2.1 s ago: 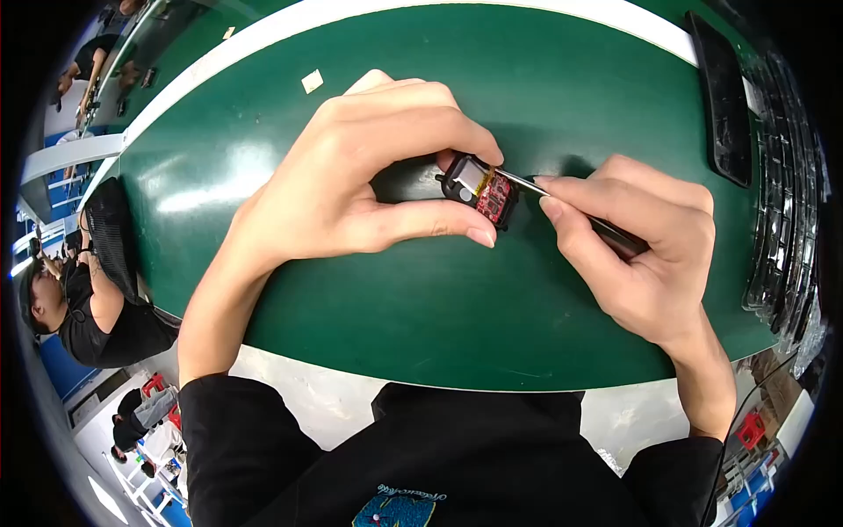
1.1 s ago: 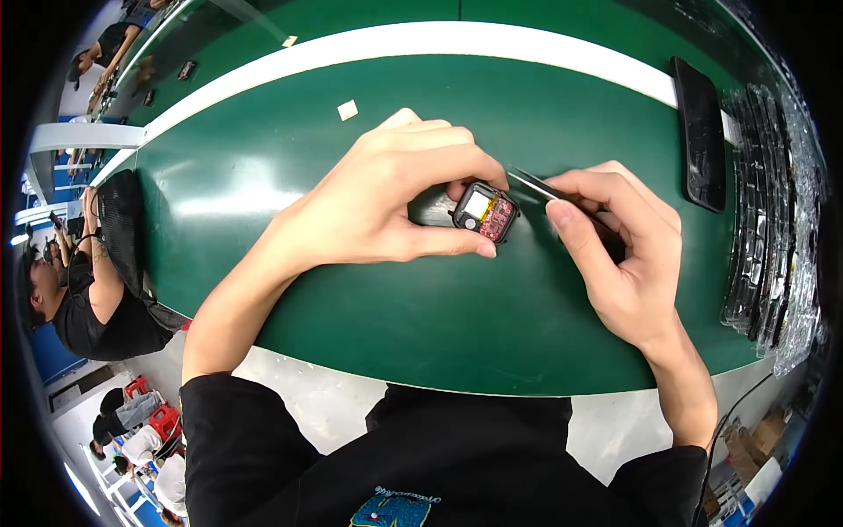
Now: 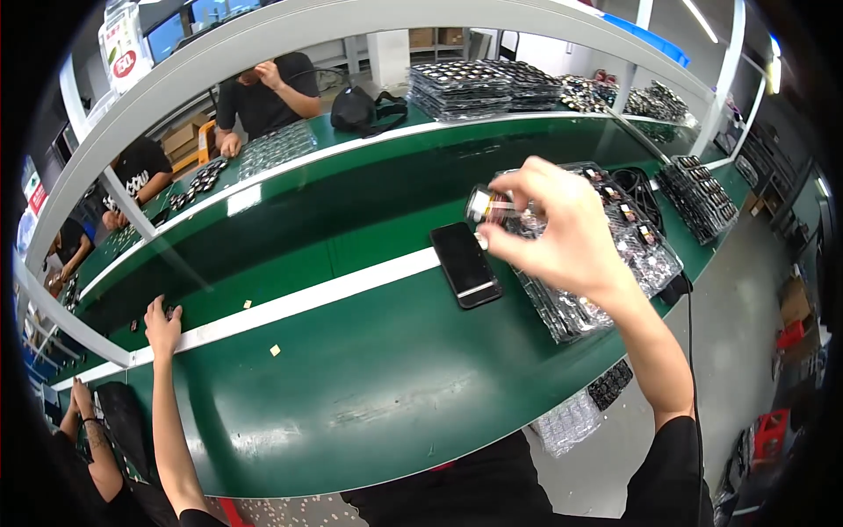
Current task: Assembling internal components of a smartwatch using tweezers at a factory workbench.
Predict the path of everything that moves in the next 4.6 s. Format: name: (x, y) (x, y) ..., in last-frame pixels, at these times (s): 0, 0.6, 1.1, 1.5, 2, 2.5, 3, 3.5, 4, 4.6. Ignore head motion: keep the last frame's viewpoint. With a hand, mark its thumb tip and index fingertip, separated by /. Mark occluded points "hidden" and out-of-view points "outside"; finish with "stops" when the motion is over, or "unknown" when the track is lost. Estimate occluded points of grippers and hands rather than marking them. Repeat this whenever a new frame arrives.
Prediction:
metal tweezers: (508, 207) (597, 159) (434, 326) (394, 358) (398, 366) (398, 365) (395, 366) (396, 367) stops
open black smartwatch case: (171, 314) (260, 309) (361, 364) (355, 368) (358, 373) (357, 370) (355, 374) stops
left hand: (176, 309)/(161, 295) (265, 324)/(258, 296) (369, 390)/(369, 335) (357, 390)/(356, 351) (359, 399)/(359, 358) (359, 397)/(356, 357) (356, 394)/(356, 363) stops
right hand: (493, 231)/(505, 196) (584, 165)/(601, 159) (427, 334)/(423, 324) (390, 363)/(380, 352) (394, 368)/(387, 362) (395, 367)/(386, 357) (391, 370)/(380, 360) stops

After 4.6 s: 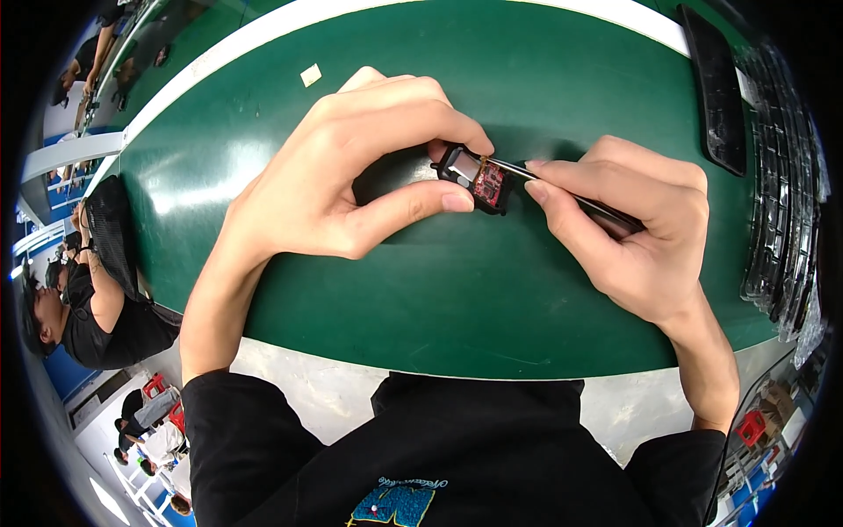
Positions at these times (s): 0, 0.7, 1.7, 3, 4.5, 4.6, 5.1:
metal tweezers: (564, 194) (510, 115) (495, 167) (805, 332) (628, 145) (604, 115) (563, 114)
open black smartwatch case: (473, 178) (407, 152) (450, 152) hidden hidden hidden hidden
open black smartwatch case: hidden hidden hidden (160, 2) outside (388, 46) (462, 143)
left hand: (447, 214)/(471, 149) (392, 186)/(415, 126) (411, 168)/(436, 95) (435, 194)/(458, 138) (319, 16)/outside (408, 83)/outside (442, 191)/(464, 69)
right hand: (549, 189)/(538, 166) (515, 143)/(525, 134) (488, 201)/(519, 169) (806, 314)/(813, 309) (594, 150)/(588, 131) (584, 118)/(572, 98) (556, 133)/(541, 99)

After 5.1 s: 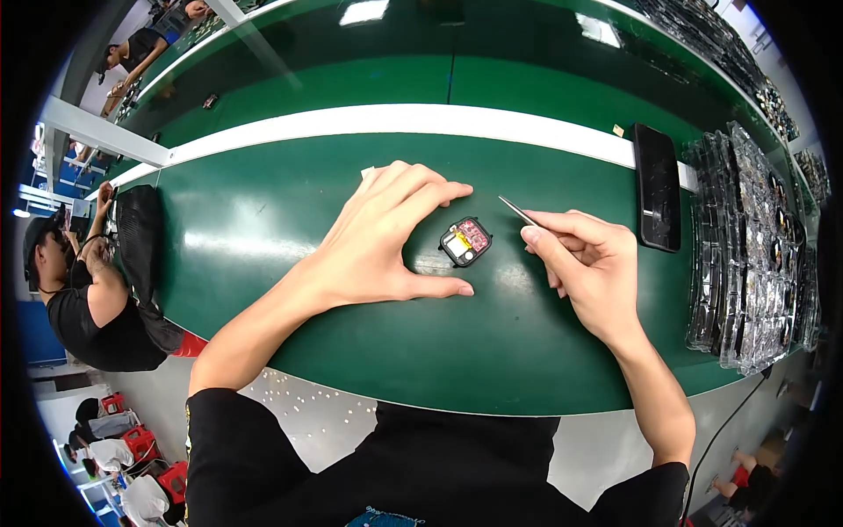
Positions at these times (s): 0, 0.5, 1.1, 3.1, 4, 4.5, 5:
metal tweezers: (533, 224) (532, 253) (521, 269) (520, 275) (521, 275) (519, 274) (508, 270)
open black smartwatch case: (465, 241) (469, 254) (465, 260) (455, 267) stops
left hand: (447, 274)/(473, 190) (449, 282)/(463, 230) (445, 289)/(464, 235) (436, 294)/(454, 247) (438, 293)/(460, 241) stops
right hand: (528, 237)/(520, 214) (525, 255)/(522, 238) (515, 269)/(511, 259) (511, 273)/(502, 258) (514, 274)/(505, 261) (517, 273)/(509, 256) (511, 272)/(501, 257)

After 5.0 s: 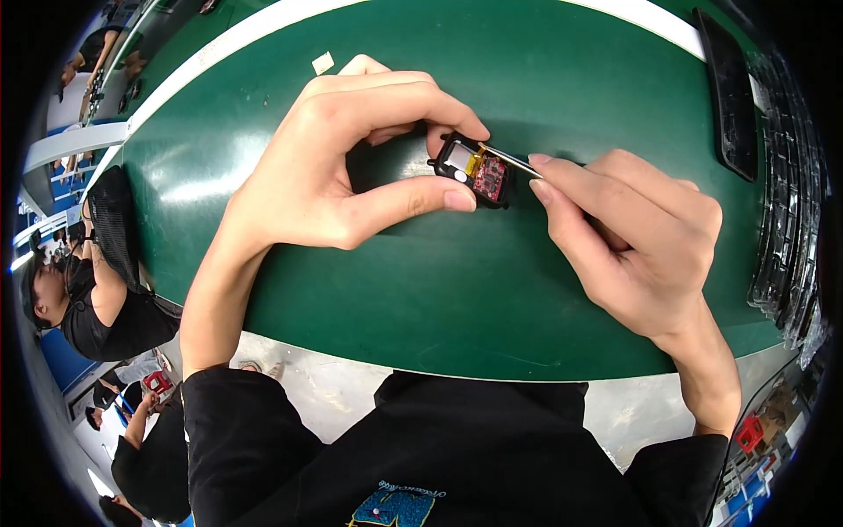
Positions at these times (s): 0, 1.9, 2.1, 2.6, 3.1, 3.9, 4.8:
metal tweezers: (551, 182) (560, 190) (558, 174) (632, 199) hidden hidden (762, 178)
open black smartwatch case: (472, 170) (515, 169) (528, 161) (594, 204) hidden hidden hidden
open black smartwatch case: (208, 5) (208, 5) (208, 5) (208, 5) outside (555, 132) (545, 135)
left hand: (447, 217)/(467, 133) (492, 228)/(501, 151) (503, 216)/(512, 122) (444, 126)/(433, 33) outside (488, 175)/(537, 65) (435, 150)/(447, 98)
right hand: (553, 184)/(540, 162) (527, 202)/(526, 142) (530, 187)/(527, 132) (587, 244)/(633, 193) unknown

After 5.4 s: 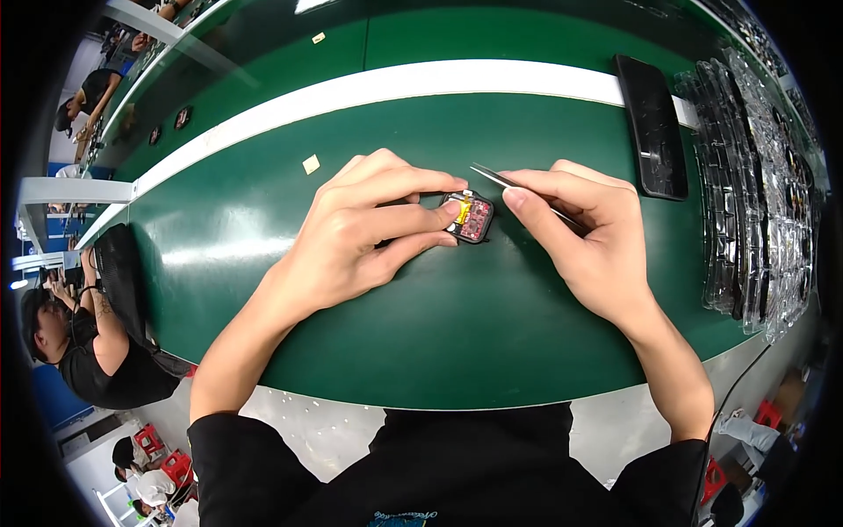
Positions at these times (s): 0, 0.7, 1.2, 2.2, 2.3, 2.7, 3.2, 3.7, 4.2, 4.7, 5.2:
metal tweezers: (527, 196) (529, 196) (527, 204) (519, 230) (519, 229) (516, 231) (517, 234) (516, 237) (516, 239) (519, 242) (529, 235)
open black smartwatch case: (468, 217) (461, 218) (451, 212) (449, 227) (449, 226) (449, 226) (443, 237) stops
left hand: (441, 242)/(449, 219) (440, 243)/(458, 195) (433, 244)/(452, 176) (434, 265)/(449, 200) (434, 265)/(450, 198) (435, 261)/(447, 199) (427, 280)/(440, 205) (430, 276)/(445, 208) (433, 277)/(442, 215) (435, 276)/(445, 219) (436, 271)/(453, 210)
right hand: (514, 199)/(508, 178) (515, 200)/(507, 182) (518, 208)/(506, 187) (506, 229)/(500, 217) (509, 229)/(502, 214) (507, 228)/(496, 208) (505, 238)/(496, 221) (504, 239)/(496, 223) (501, 241)/(493, 227) (505, 243)/(498, 229) (518, 232)/(513, 220)

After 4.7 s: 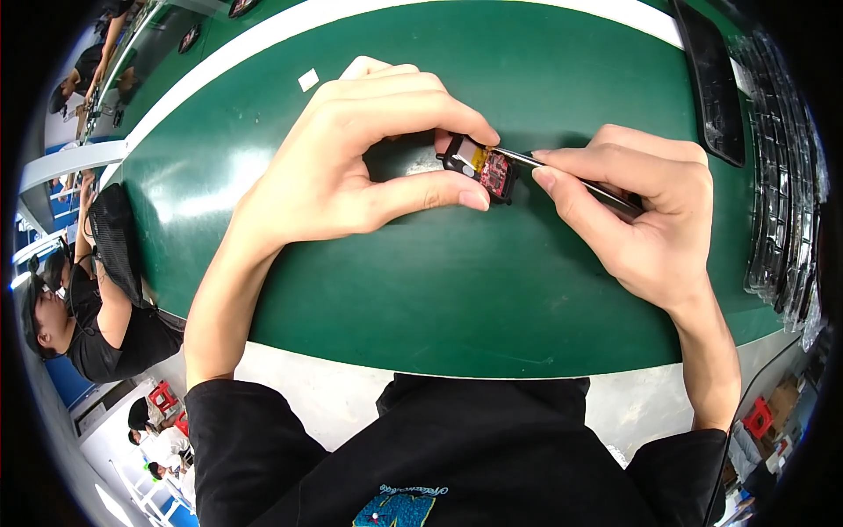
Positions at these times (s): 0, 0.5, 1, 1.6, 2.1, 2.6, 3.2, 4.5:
metal tweezers: (569, 178) (582, 170) (551, 179) (606, 160) hidden hidden (568, 110) (555, 144)
open black smartwatch case: (479, 169) (479, 162) (509, 167) (573, 185) hidden hidden hidden hidden
open black smartwatch case: (242, 5) (242, 5) (242, 5) (242, 5) outside (457, 114) (474, 134) (466, 135)
left hand: (460, 212)/(476, 142) (461, 207)/(487, 132) (478, 214)/(511, 115) (363, 30)/outside outside (452, 150)/(488, 58) (468, 184)/(471, 61) (450, 180)/(463, 103)
right hand: (551, 178)/(544, 158) (568, 165)/(563, 149) (525, 210)/(529, 137) (570, 232)/(617, 157) unknown

